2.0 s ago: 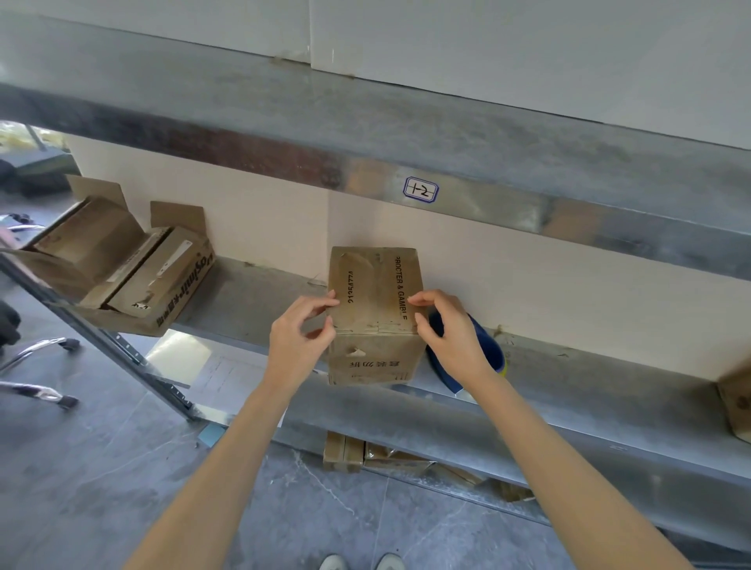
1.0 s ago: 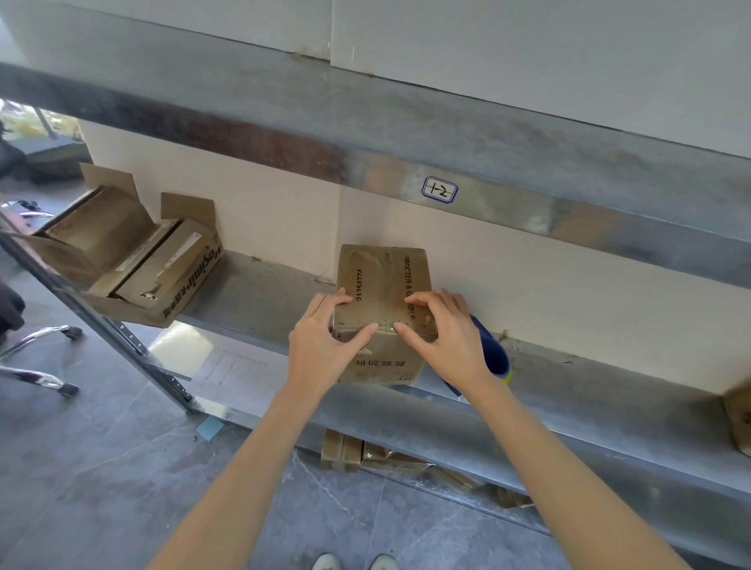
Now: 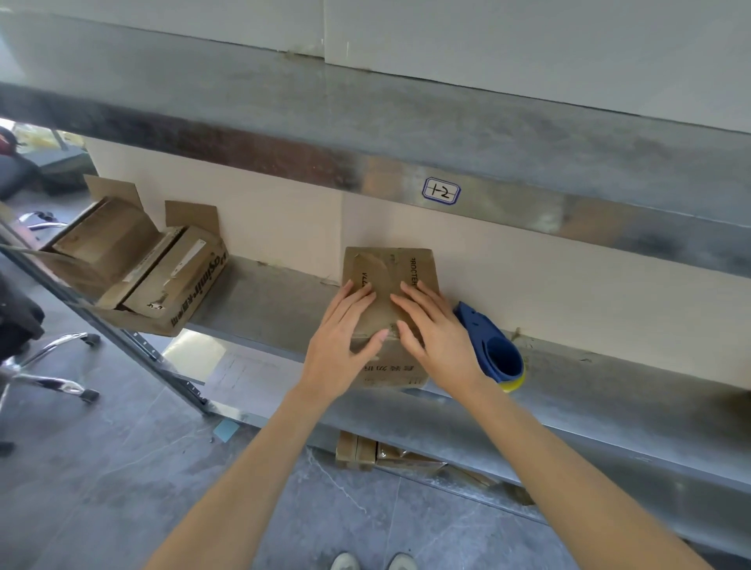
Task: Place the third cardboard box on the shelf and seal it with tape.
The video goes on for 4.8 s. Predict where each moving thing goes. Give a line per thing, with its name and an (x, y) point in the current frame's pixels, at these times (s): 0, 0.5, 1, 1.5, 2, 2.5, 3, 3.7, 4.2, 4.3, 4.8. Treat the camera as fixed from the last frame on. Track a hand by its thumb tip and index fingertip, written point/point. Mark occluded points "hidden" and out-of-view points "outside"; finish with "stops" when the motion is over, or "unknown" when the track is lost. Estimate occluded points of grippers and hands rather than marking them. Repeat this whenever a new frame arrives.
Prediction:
Procter & Gamble cardboard box: (388, 316) (388, 317) (387, 316) (361, 312) (363, 316) (375, 321) (376, 320) (377, 320) (375, 318) (374, 318) (366, 321)
left hand: (385, 327)/(372, 293) (383, 322)/(375, 293) (385, 322)/(375, 297) (326, 309)/(305, 280) (329, 320)/(302, 290) (350, 289)/(332, 268) (356, 292)/(343, 262) (364, 300)/(348, 268) (353, 299)/(340, 271) (355, 305)/(339, 274) (362, 335)/(321, 270)
right hand: (401, 317)/(398, 297) (392, 322)/(395, 293) (401, 319)/(402, 296) (384, 333)/(379, 314) (396, 303)/(406, 282) (407, 292)/(419, 269) (385, 301)/(394, 271) (385, 306)/(389, 277) (386, 306)/(389, 284) (386, 305)/(394, 279) (399, 293)/(414, 272)

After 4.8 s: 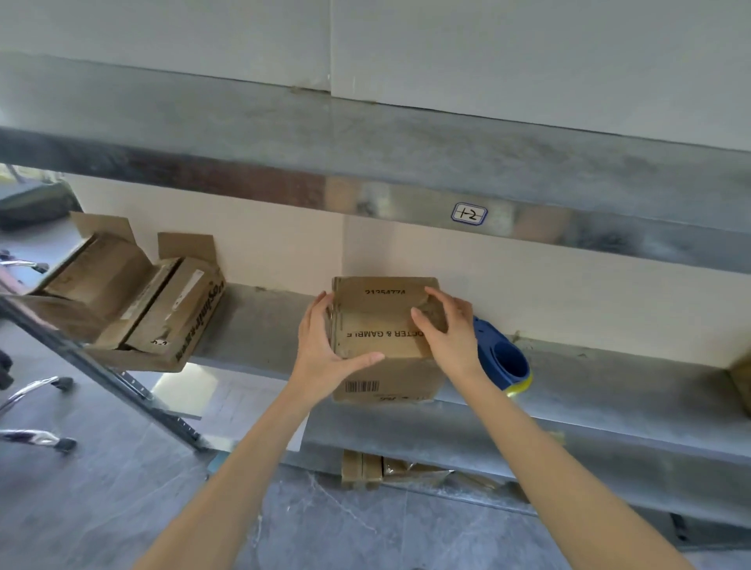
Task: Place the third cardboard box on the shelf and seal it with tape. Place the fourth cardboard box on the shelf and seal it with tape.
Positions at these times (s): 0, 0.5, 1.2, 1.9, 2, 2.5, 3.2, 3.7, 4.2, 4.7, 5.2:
Procter & Gamble cardboard box: (385, 338) (378, 333) (492, 307) (750, 363) outside (728, 376) (718, 380) (701, 379) stops
left hand: (384, 353)/(334, 292) (356, 344)/(322, 301) (464, 325)/(435, 264) (684, 358)/(664, 301) (700, 361)/(672, 304) (686, 345)/(671, 292) (713, 362)/(690, 311) (739, 375)/(675, 321) (503, 393)/(437, 330) (240, 398)/(193, 349) (146, 339)/(104, 308)
right hand: (413, 309)/(424, 287) (408, 343)/(421, 310) (504, 348)/(557, 302) outside outside outside outside outside (552, 343)/(550, 300) (333, 349)/(336, 305) (208, 289)/(209, 260)

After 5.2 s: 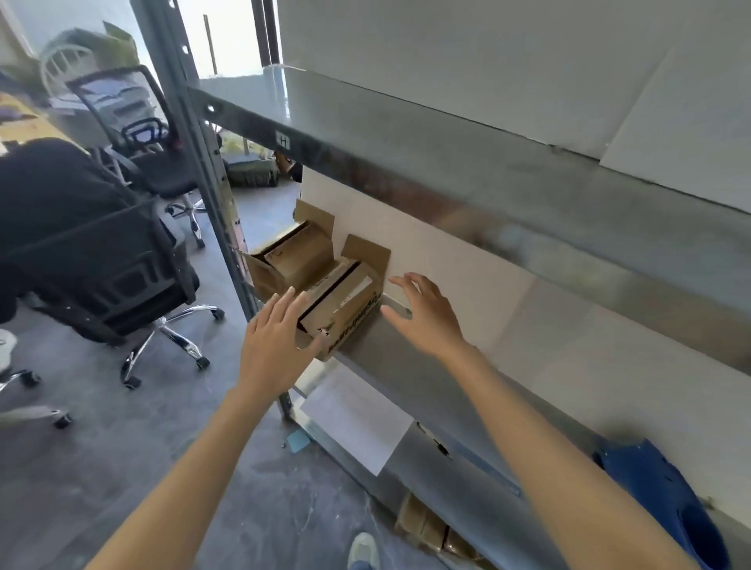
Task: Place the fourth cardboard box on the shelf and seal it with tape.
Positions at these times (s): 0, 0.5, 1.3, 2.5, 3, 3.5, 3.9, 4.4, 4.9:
narrow cardboard box with white labels: (340, 302) (336, 305) (349, 315) (440, 369) (460, 377) stops
left hand: (325, 330)/(305, 290) (309, 320)/(287, 292) (284, 338)/(292, 317) (384, 329)/(393, 294) (419, 333)/(422, 296) (424, 343)/(426, 304) (431, 329)/(422, 295) (428, 347)/(424, 300) (425, 362)/(425, 303)
right hand: (385, 304)/(392, 277) (361, 275)/(366, 256) (340, 317)/(351, 298) (477, 384)/(492, 376) (514, 393)/(516, 387) (516, 395)/(517, 393) (512, 387)/(511, 400) (517, 390)/(513, 382) (515, 376)/(519, 365)

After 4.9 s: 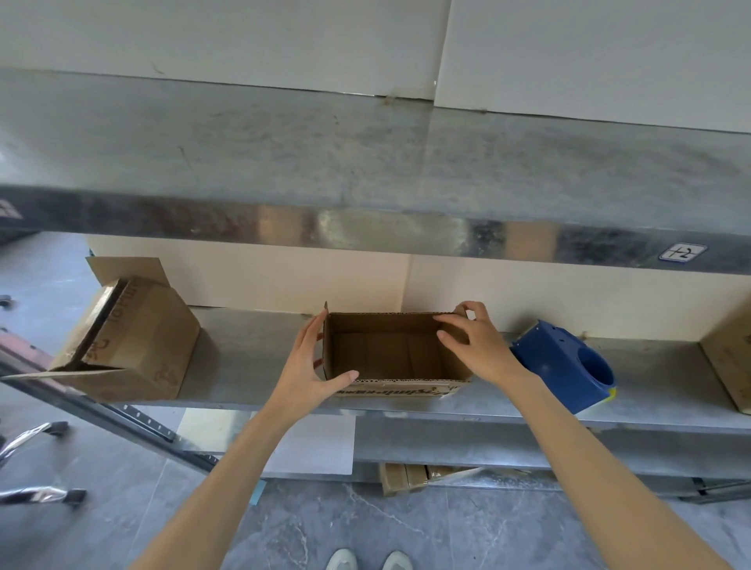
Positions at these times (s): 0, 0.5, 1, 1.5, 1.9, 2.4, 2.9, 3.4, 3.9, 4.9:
narrow cardboard box with white labels: (393, 353) (400, 350) (392, 359) (394, 359) (410, 360) (438, 363) (463, 367) (474, 369) (467, 370) (454, 370)
blue tape dispenser: (564, 367) (564, 367) (564, 367) (564, 367) (564, 367) (564, 367) (559, 366) (550, 363) (561, 341) (460, 365)
left hand: (359, 370)/(327, 308) (363, 379)/(352, 329) (351, 366)/(337, 325) (352, 367)/(353, 340) (390, 370)/(380, 342) (427, 373)/(420, 343) (440, 375)/(432, 346) (445, 375)/(436, 347) (429, 376)/(424, 346) (417, 379)/(416, 349)
right hand: (439, 332)/(435, 318) (432, 317)/(435, 298) (425, 356)/(429, 331) (432, 352)/(431, 332) (422, 365)/(418, 334) (446, 368)/(444, 339) (535, 360)/(542, 335) (551, 369)/(556, 328) (559, 351)/(569, 302) (452, 380)/(440, 338)

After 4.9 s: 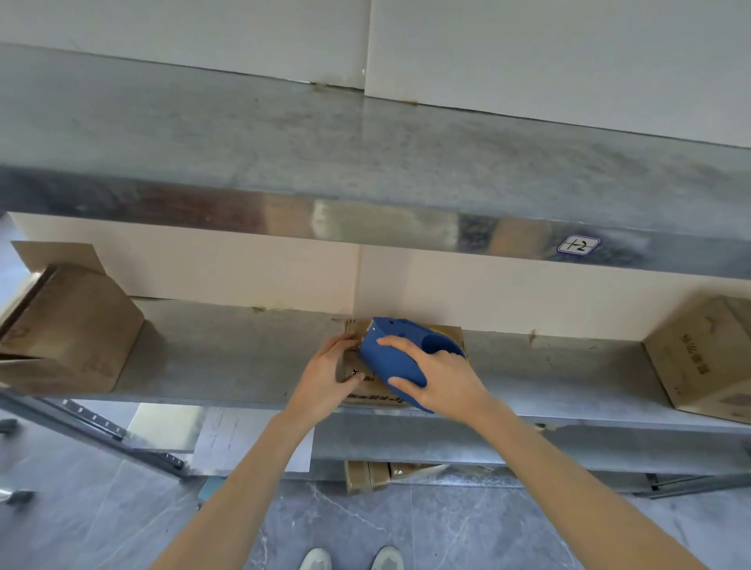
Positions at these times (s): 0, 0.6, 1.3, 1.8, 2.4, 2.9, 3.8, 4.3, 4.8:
blue tape dispenser: (408, 361) (395, 377) (399, 386) (410, 390) (444, 369) (483, 361) (499, 360) (504, 357) (498, 350)
left hand: (361, 373)/(362, 343) (343, 345)/(359, 333) (345, 356)/(367, 350) (350, 356)/(362, 348) (359, 338)/(368, 339) (290, 328)/(292, 324) (352, 362)/(334, 344) (348, 361)/(337, 351) (341, 344)/(334, 348)
right hand: (392, 374)/(382, 332) (390, 388)/(368, 344) (391, 400)/(367, 355) (400, 406)/(375, 361) (427, 381)/(401, 340) (463, 369)/(441, 331) (478, 369)/(458, 335) (482, 363)/(460, 337) (470, 357)/(451, 334)

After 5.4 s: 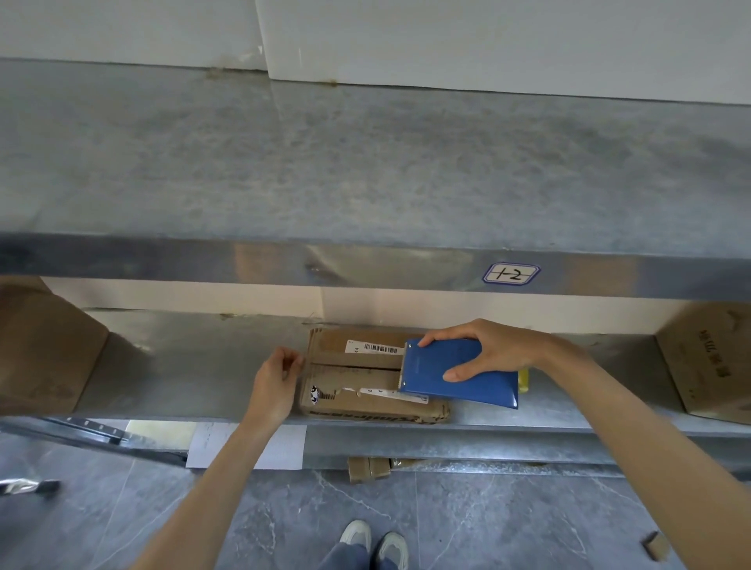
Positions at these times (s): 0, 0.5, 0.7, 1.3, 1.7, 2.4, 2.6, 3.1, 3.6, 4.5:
blue tape dispenser: (460, 371) (459, 373) (458, 373) (460, 372) (460, 374) (502, 375) (527, 380) (526, 386) (496, 378) (480, 358)
left hand: (297, 358)/(300, 365) (296, 360)/(298, 345) (299, 364)/(300, 352) (375, 412)/(359, 327) (368, 408)/(362, 327) (362, 409)/(361, 329) (362, 410)/(363, 330) (364, 409)/(363, 331) (365, 410)/(362, 330) (362, 416)/(356, 334)
right hand: (439, 373)/(419, 344) (440, 375)/(420, 343) (439, 375)/(420, 343) (440, 375)/(418, 343) (439, 376)/(418, 343) (486, 376)/(460, 343) (515, 382)/(486, 348) (505, 386)/(484, 357) (471, 383)/(451, 353) (457, 365)/(460, 320)

